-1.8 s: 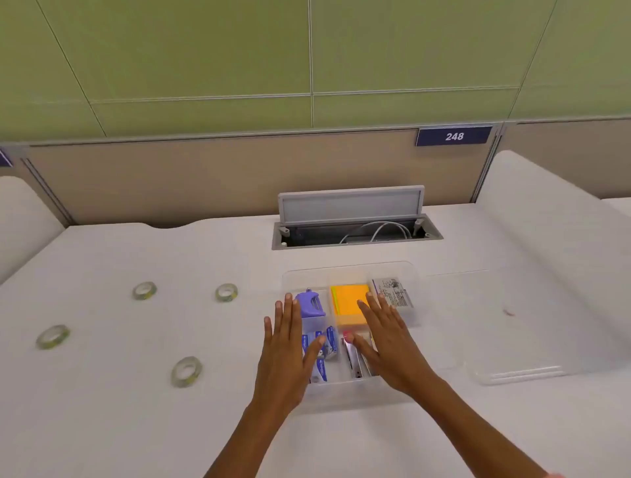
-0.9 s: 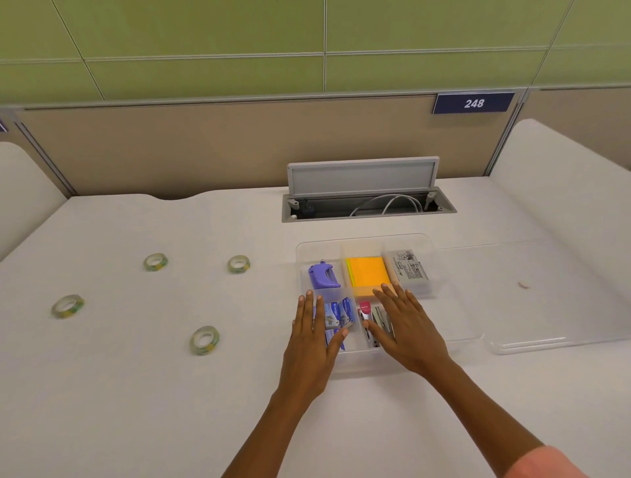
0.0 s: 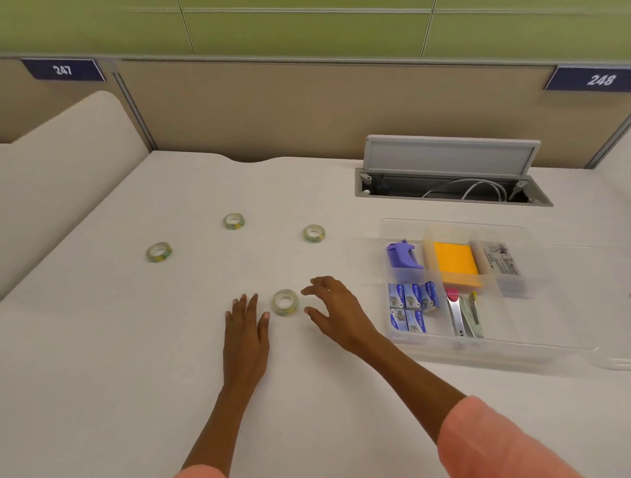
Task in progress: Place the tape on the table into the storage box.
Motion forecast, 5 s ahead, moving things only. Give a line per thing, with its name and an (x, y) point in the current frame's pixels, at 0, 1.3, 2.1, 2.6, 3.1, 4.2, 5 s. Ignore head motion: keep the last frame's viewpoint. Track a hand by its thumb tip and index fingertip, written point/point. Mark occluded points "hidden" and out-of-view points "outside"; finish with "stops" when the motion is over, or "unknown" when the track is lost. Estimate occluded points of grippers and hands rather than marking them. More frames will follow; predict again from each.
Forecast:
clear tape roll: (285, 302) (410, 258) (511, 305) (508, 306) hidden (503, 304) (503, 304)
clear tape roll: (314, 233) (314, 233) (314, 233) (314, 233) (314, 233) (317, 241) (414, 245)
left hand: (263, 315)/(253, 294) (353, 289)/(342, 262) (405, 302)/(385, 269) (406, 302)/(382, 270) (354, 291)/(330, 263) (308, 285)/(281, 266) (384, 281)/(358, 249)
right hand: (307, 308)/(303, 290) (413, 270)/(425, 254) (501, 312)/(510, 306) (511, 314)/(509, 306) (478, 268)/(474, 257) (316, 255)/(324, 239) (407, 254)/(424, 226)

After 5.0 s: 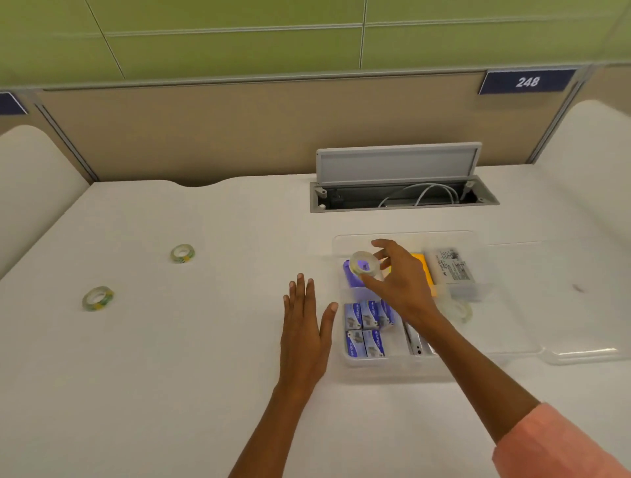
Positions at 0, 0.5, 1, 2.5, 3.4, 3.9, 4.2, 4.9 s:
clear tape roll: (364, 264) (485, 310) (477, 340) stops
clear tape roll: (182, 253) (182, 253) (182, 253) (182, 253) (189, 262) (230, 272) (313, 255) (493, 310)
left hand: (333, 308)/(306, 275) (389, 326)/(357, 287) (388, 327)/(358, 289) (192, 328)/(157, 314) (189, 324)/(160, 308) (207, 328)/(171, 304) (303, 308)/(281, 273) (406, 337)/(376, 289)
right hand: (357, 274)/(372, 243) (481, 326)/(490, 301) (475, 352)/(481, 335) (235, 295)/(222, 272) (196, 276)/(199, 262) (233, 284)/(229, 261) (311, 271)/(312, 241) (485, 326)/(481, 294)

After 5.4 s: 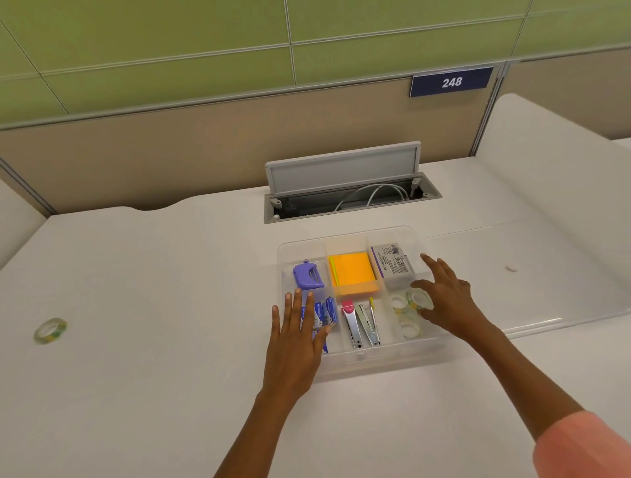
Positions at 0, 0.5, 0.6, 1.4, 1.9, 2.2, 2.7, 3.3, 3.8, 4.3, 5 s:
clear tape roll: (50, 330) (50, 330) (50, 330) (50, 330) (50, 330) (50, 330) (46, 330) (120, 340) (229, 289) (430, 293) (432, 322)
left hand: (328, 332)/(308, 291) (329, 332)/(307, 291) (329, 333)/(305, 290) (207, 360)/(169, 335) (103, 385)/(75, 374) (89, 381)/(63, 379) (94, 381)/(65, 377) (91, 387)/(62, 381) (192, 319)/(172, 304) (361, 299)/(362, 283) (413, 317)/(415, 308)
right hand: (417, 311)/(413, 284) (417, 310)/(409, 280) (416, 310)/(409, 280) (248, 317)/(239, 297) (148, 343)/(135, 320) (100, 342)/(92, 322) (53, 353)/(52, 328) (116, 348)/(119, 334) (224, 304)/(226, 269) (417, 307)/(427, 283) (424, 327)/(432, 308)

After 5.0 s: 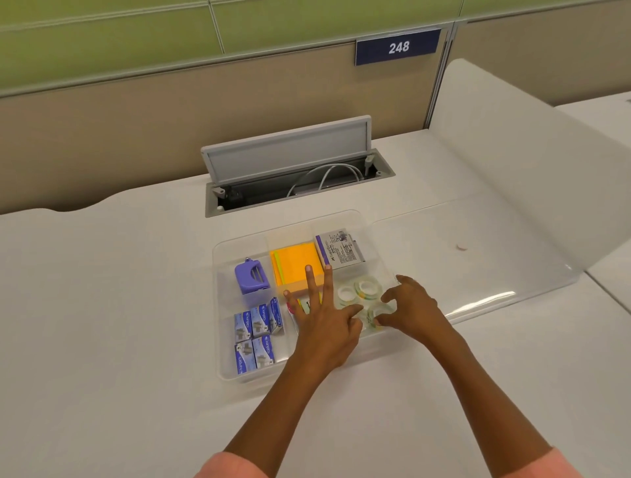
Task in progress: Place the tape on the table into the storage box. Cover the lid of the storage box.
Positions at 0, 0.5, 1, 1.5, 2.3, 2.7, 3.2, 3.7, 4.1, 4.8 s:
clear plastic box lid: (470, 256) (470, 256) (470, 256) (470, 256) (474, 246) (423, 154) (333, 145) (303, 253) (309, 278) (305, 286)
left hand: (360, 312)/(363, 301) (359, 312)/(361, 303) (358, 312)/(361, 304) (355, 313)/(357, 298) (341, 297)/(320, 263) (312, 282)/(282, 244) (192, 249)/(190, 239) (206, 310)/(197, 298) (215, 337)/(204, 327) (219, 374)/(214, 359)
right hand: (372, 320)/(382, 298) (375, 307)/(365, 307) (376, 307)/(367, 300) (409, 273)/(412, 256) (435, 275)/(438, 267) (459, 191)/(462, 182) (411, 174)/(409, 174) (386, 257)/(381, 259) (389, 275)/(393, 270) (405, 317)/(401, 304)

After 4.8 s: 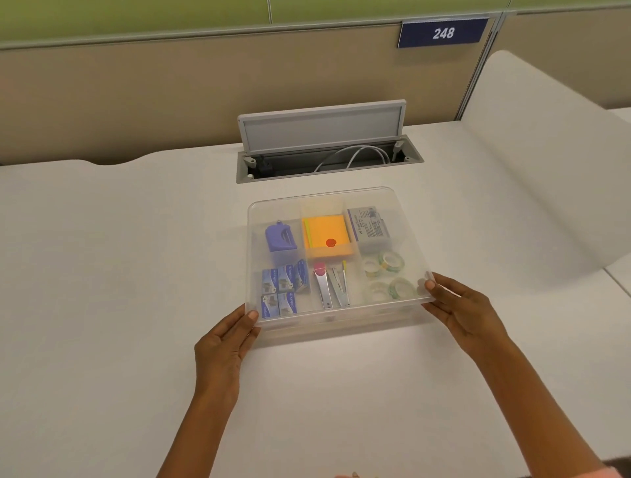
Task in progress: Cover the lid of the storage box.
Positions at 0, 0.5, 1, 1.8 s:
left hand: (253, 317)/(247, 305) (251, 266)/(241, 261) (295, 214)/(274, 191) (300, 218)/(269, 197)
right hand: (429, 286)/(425, 277) (404, 252)/(416, 235) (359, 212)/(372, 183) (355, 215)/(373, 183)

